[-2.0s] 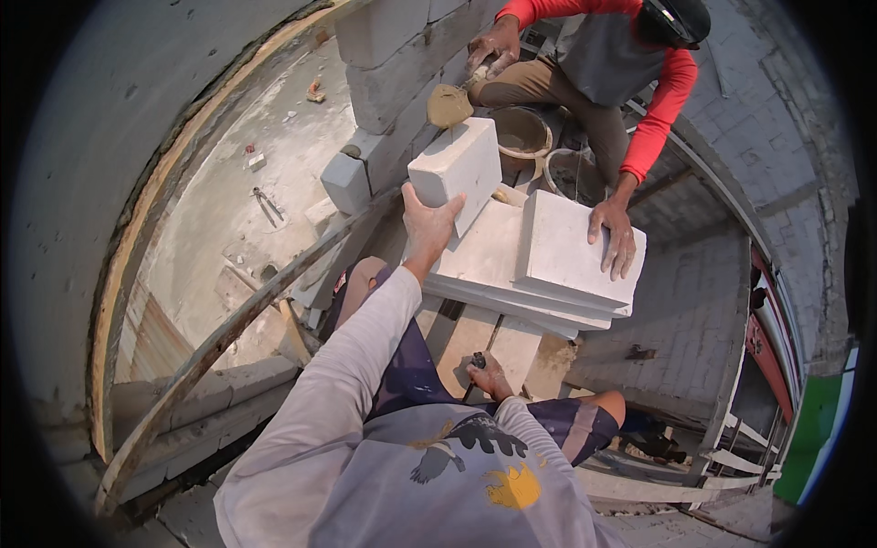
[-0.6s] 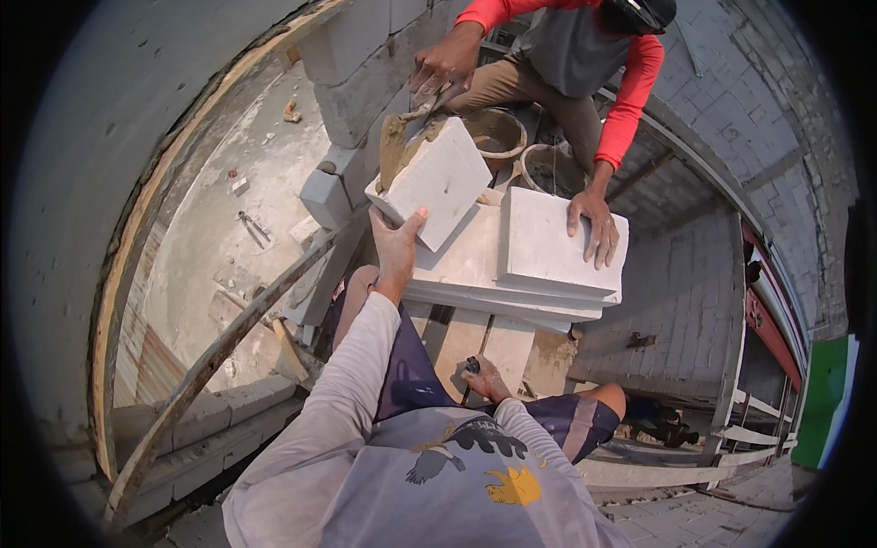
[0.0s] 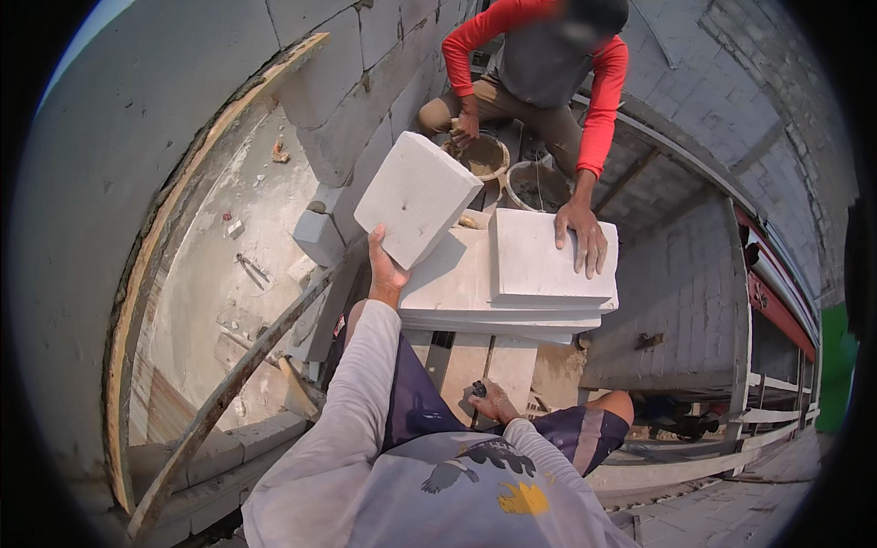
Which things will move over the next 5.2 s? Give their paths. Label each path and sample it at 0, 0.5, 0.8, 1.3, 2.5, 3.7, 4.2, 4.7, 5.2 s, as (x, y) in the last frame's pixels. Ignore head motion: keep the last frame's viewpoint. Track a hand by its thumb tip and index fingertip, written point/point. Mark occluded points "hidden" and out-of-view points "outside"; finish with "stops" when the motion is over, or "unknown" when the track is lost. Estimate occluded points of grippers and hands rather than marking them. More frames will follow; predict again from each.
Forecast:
small white concrete block: (417, 199) (417, 183) (416, 186) (415, 193) (255, 194) (304, 187) stops
black and orange tape measure: (478, 390) (482, 395) (480, 395) (478, 394) (459, 375) (466, 380) (461, 380) (452, 379) (456, 375)
left hand: (380, 226)/(399, 210) (378, 208)/(400, 196) (380, 212)/(402, 200) (384, 216)/(407, 204) (241, 186)/(223, 182) (312, 169)/(285, 153) (315, 170)/(288, 154) (314, 167)/(282, 152) (317, 162)/(287, 152)
right hand: (470, 399)/(478, 388) (471, 404)/(481, 391) (470, 405)/(479, 392) (470, 403)/(478, 394) (452, 383)/(457, 373) (458, 388)/(462, 377) (454, 389)/(459, 378) (445, 387)/(451, 377) (450, 383)/(455, 371)

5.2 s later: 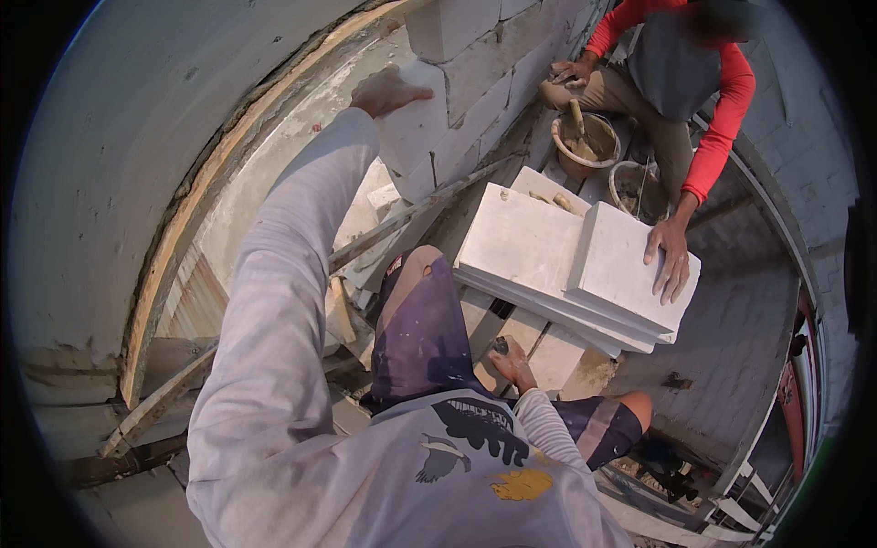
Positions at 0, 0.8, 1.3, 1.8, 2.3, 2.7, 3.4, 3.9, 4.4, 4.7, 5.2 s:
black and orange tape measure: (500, 347) (511, 356) (501, 353) (504, 338) (503, 327) (507, 320) (557, 276) (495, 228) (257, 149) (254, 150) (270, 158)
left hand: (427, 97)/(395, 80) (424, 105)/(408, 71) (423, 106)/(408, 73) (422, 96)/(403, 68) (473, 220)/(470, 209) (510, 302)/(509, 299) (585, 285)/(564, 281) (504, 223)/(493, 223) (274, 143)/(265, 146) (271, 139)/(264, 140) (285, 149)/(275, 158)
right hand: (491, 353)/(500, 343) (500, 364)/(509, 356) (492, 360)/(500, 351) (494, 341)/(499, 338) (492, 331)/(500, 311) (491, 325)/(514, 292) (585, 278)/(581, 287) (598, 216)/(587, 227) (522, 197)/(516, 187) (533, 234)/(525, 223) (542, 228)/(532, 217)

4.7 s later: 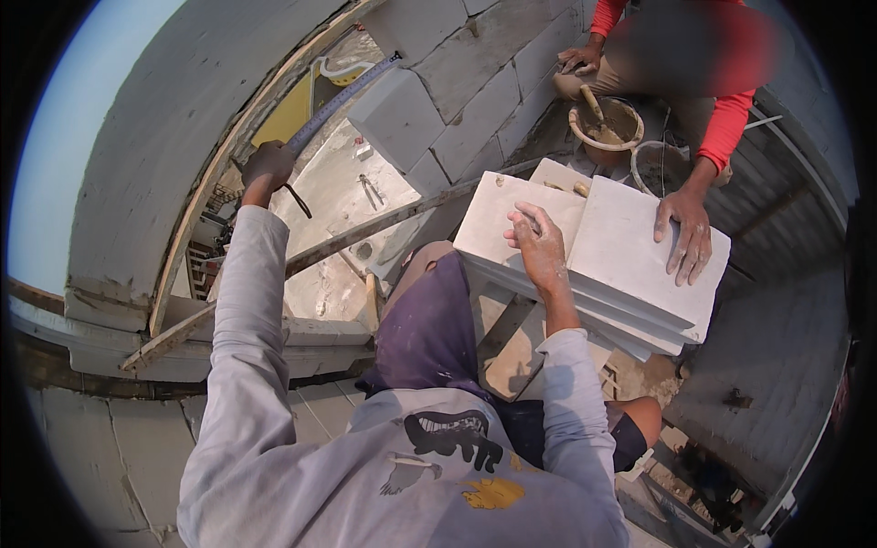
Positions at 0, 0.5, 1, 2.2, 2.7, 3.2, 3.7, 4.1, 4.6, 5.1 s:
black and orange tape measure: (275, 159) (287, 164) (288, 171) (369, 195) (507, 225) (527, 212) (535, 222) (534, 226) (539, 214) (559, 186)
left hand: (287, 149)/(286, 150) (296, 156)/(293, 164) (299, 159)/(297, 169) (387, 182)/(374, 197) (537, 229)/(526, 220) (556, 214)/(558, 213) (562, 214)/(565, 211) (552, 229)/(557, 217) (551, 203)/(557, 212) (584, 186)/(572, 196)
right hand: (515, 212)/(515, 205) (523, 206)/(520, 198) (530, 206)/(528, 196) (568, 181)/(575, 168) (676, 213)/(678, 209) (690, 213)/(691, 209) (698, 214)/(698, 209) (702, 212)/(701, 207) (703, 212)/(704, 207) (673, 205)/(677, 207)

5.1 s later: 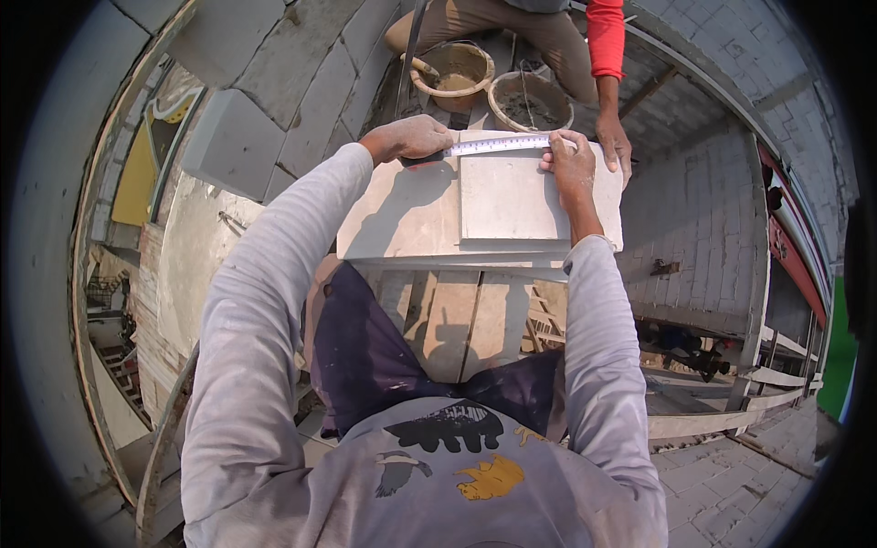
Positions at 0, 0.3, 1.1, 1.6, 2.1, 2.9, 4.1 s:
black and orange tape measure: (423, 153) (420, 142) (433, 133) (426, 282) (412, 385) (436, 335) (436, 370)
left hand: (450, 145)/(440, 159) (442, 141)/(438, 145) (446, 139)/(441, 147) (439, 278)/(438, 276) (416, 368)/(432, 362) (447, 337)/(430, 286) unknown
right hand: (550, 134)/(553, 134) (543, 140)/(548, 136) (544, 143)/(545, 137) (545, 281)/(545, 269) (513, 310)/(513, 300) (444, 322)/(417, 317) (418, 376)/(440, 349)

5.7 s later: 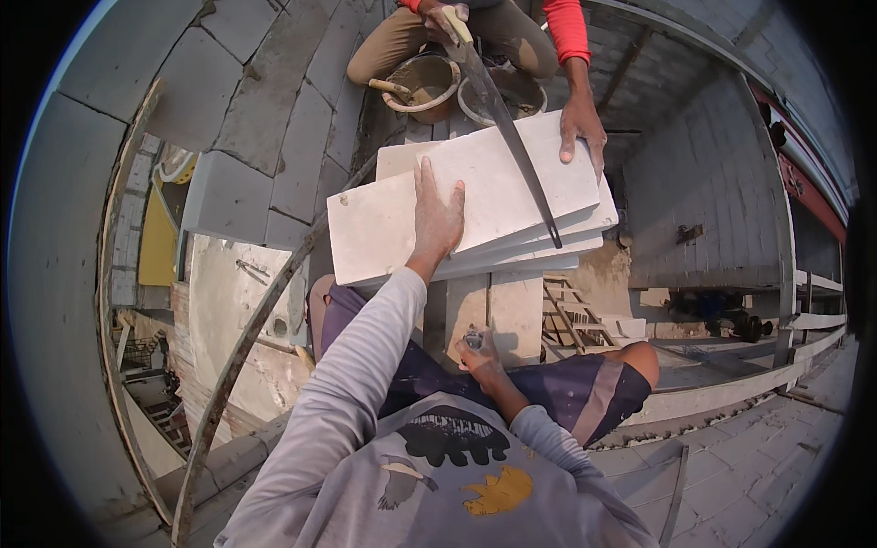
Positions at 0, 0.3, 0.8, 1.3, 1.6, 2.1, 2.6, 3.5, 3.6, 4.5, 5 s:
black and orange tape measure: (474, 340) (472, 337) (478, 335) (477, 336) (479, 337) (458, 341) (455, 309) (382, 282) (383, 297) (319, 273) (285, 202)
left hand: (461, 186)/(422, 159) (462, 180)/(423, 155) (465, 181)/(425, 155) (466, 180)/(426, 153) (466, 181)/(426, 155) (470, 181)/(431, 153) (464, 180)/(432, 150) (357, 263)/(357, 258) (331, 254)/(330, 247) (173, 175)/(179, 171) (157, 137)/(151, 131)
right hand: (456, 343)/(473, 328) (453, 337)/(476, 321) (457, 339)/(479, 321) (457, 339)/(473, 320) (458, 338)/(474, 323) (438, 353)/(450, 330) (431, 320)/(447, 289) (369, 298)/(383, 255) (372, 310)/(382, 265) (312, 274)/(330, 257) (274, 201)/(294, 203)

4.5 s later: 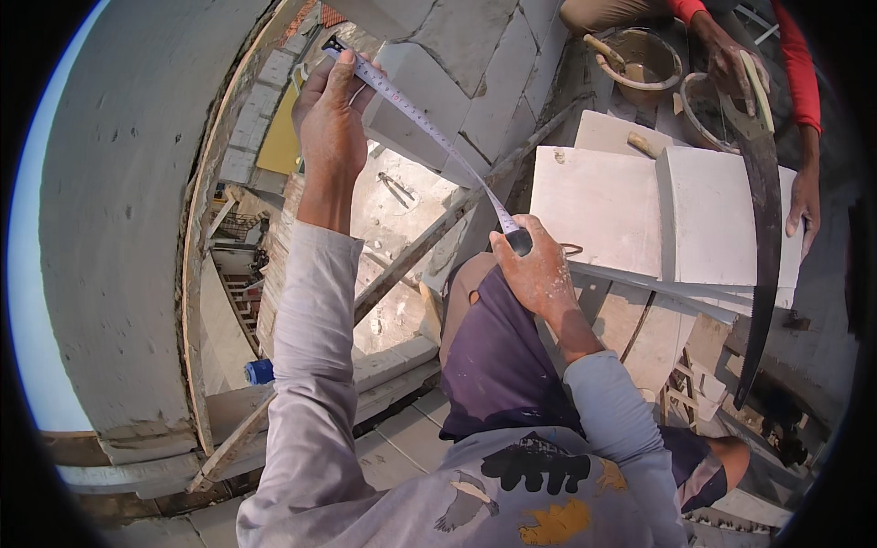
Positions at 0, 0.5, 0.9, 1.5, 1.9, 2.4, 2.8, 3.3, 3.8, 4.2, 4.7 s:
black and orange tape measure: (518, 241) (490, 138) (476, 140) (469, 130) (472, 129) (474, 162) (453, 181) (453, 182) (501, 243) (582, 357) (544, 411)
left hand: (351, 56)/(357, 57) (331, 10)/(320, 5) outside outside outside (322, 29)/(316, 29) (281, 65)/(275, 62) (279, 69)/(273, 62) (307, 72)/(311, 68) (517, 203)/(538, 210) (557, 356)/(572, 375)
right hand: (499, 235)/(521, 220) (472, 132)/(489, 141) (462, 112)/(470, 139) (454, 93)/(461, 125) (453, 92)/(462, 126) (455, 130)/(468, 159) (433, 153)/(449, 181) (430, 153)/(444, 180) (478, 222)/(482, 227) (556, 355)/(591, 325) (598, 394)/(623, 354)

